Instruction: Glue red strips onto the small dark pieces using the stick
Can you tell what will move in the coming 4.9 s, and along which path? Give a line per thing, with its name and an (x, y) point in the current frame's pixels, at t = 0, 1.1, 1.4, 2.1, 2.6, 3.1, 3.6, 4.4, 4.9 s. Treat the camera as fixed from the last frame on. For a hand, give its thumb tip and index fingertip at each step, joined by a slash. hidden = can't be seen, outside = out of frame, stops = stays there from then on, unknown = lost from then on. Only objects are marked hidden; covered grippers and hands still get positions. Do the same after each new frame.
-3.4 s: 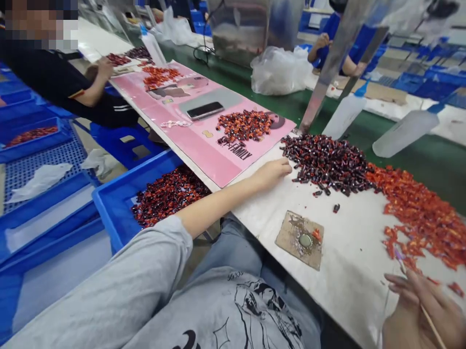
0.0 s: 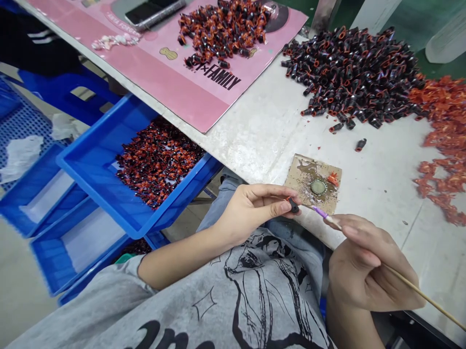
wooden glue stick with purple tip: hidden (376, 271) (353, 272) (371, 260) (369, 267) (353, 271) outside outside (457, 318)
small dark plastic piece: (293, 207) (290, 211) (292, 213) (291, 210) (296, 211) (296, 213) (294, 213) (318, 212) (322, 237)
left hand: (301, 206)/(294, 194) (297, 212)/(292, 199) (297, 214)/(294, 202) (299, 211)/(294, 200) (305, 213)/(300, 201) (302, 218)/(296, 204) (301, 217)/(292, 206) (330, 213)/(314, 201) (327, 239)/(325, 216)

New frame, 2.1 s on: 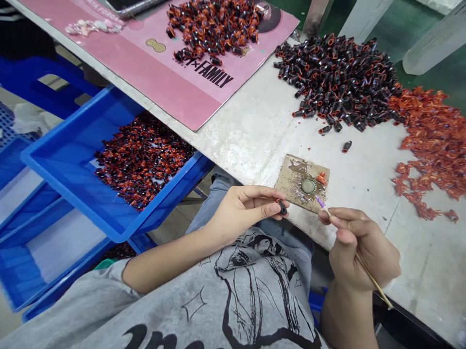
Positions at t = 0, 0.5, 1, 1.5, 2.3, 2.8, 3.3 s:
wooden glue stick with purple tip: (354, 252) (353, 259) (338, 263) (446, 288) (433, 293) (421, 297) (395, 283)
small dark plastic piece: (282, 208) (287, 209) (287, 211) (285, 211) (308, 209) (311, 232) (299, 251)
left hand: (290, 209)/(285, 198) (295, 210)/(290, 199) (292, 215)/(287, 202) (292, 214)/(283, 204) (318, 210)/(304, 199) (315, 233)/(314, 213) (305, 255)/(309, 227)
right hand: (332, 229)/(327, 229) (341, 235)/(322, 235) (322, 245)/(310, 241) outside/(413, 230) (409, 166)/(406, 175) (335, 231)/(364, 232) (336, 231)/(352, 237)

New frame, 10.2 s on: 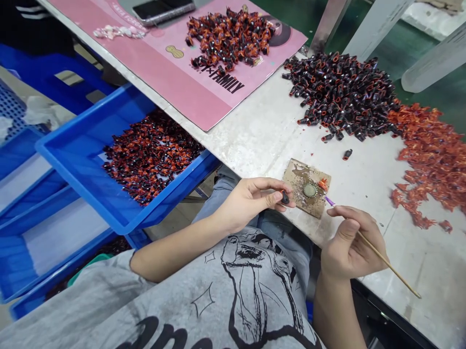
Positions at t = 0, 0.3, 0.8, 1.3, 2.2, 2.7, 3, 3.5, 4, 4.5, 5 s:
wooden glue stick with purple tip: (372, 246) (359, 264) (356, 265) (363, 254) (352, 261) (347, 230) (363, 265) (362, 258) (371, 259) (357, 261) (351, 259)
small dark plastic piece: (285, 198) (290, 202) (292, 206) (291, 206) (290, 205) (289, 204) (290, 205) stops
left hand: (293, 195)/(290, 191) (299, 199)/(297, 192) (300, 202)/(298, 194) (299, 205)/(298, 198) (296, 204)/(295, 197) (295, 201)/(292, 196) (296, 202)/(293, 197) (297, 203)/(295, 196) (297, 204)/(295, 194) (299, 207)/(294, 199) (299, 207)/(293, 200)
right hand: (347, 215)/(332, 209) (334, 237)/(314, 227) (326, 234)/(311, 228) (332, 219)/(319, 216) (321, 232)/(307, 229) (328, 205)/(320, 205) (334, 233)/(318, 225) (330, 224)/(319, 218) (336, 224)/(324, 216) (326, 232)/(311, 222) (322, 231)/(308, 221)

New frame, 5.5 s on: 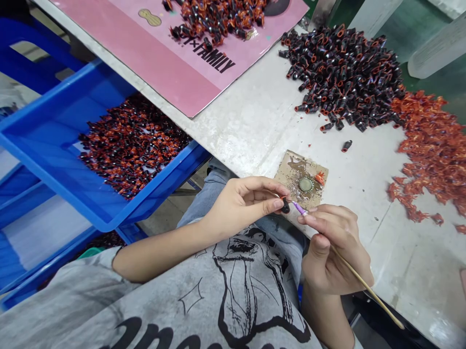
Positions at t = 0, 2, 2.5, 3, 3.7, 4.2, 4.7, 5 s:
wooden glue stick with purple tip: (347, 264) hidden hidden (427, 253) (371, 254) (338, 248) (323, 257) (302, 261)
small dark plastic piece: (285, 206) hidden hidden hidden hidden (252, 201) (263, 211) (254, 219)
small red strip: hidden hidden hidden (334, 200) (292, 207) (269, 201) (272, 213) (261, 220)

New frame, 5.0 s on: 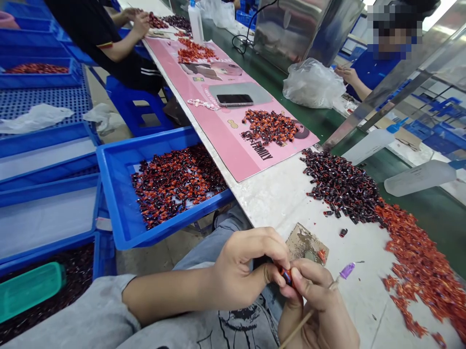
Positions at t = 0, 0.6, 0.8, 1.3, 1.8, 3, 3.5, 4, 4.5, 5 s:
wooden glue stick with purple tip: (310, 314) (293, 274) (287, 249) (276, 238) (299, 261) hidden hidden hidden (346, 304) (347, 307)
small dark plastic piece: (285, 276) (263, 241) (258, 231) (261, 231) (286, 239) hidden hidden hidden hidden hidden
small red strip: (290, 278) (267, 244) (266, 234) (268, 234) (293, 243) hidden hidden hidden hidden hidden
small dark plastic piece: hidden hidden hidden hidden hidden hidden hidden (287, 196) (277, 232) (282, 253)
left hand: (296, 270)/(290, 279) (265, 238)/(253, 252) (261, 238)/(259, 240) (253, 240)/(250, 238) (276, 242)/(266, 241) (264, 157)/(256, 159) (318, 178)/(316, 171) (292, 197)/(297, 197) (286, 242)/(285, 230) (291, 258)/(288, 249)
right hand: (292, 275)/(282, 278) (260, 256)/(267, 233) (263, 259)/(263, 228) (258, 234)/(250, 236) (287, 244)/(279, 240) unknown

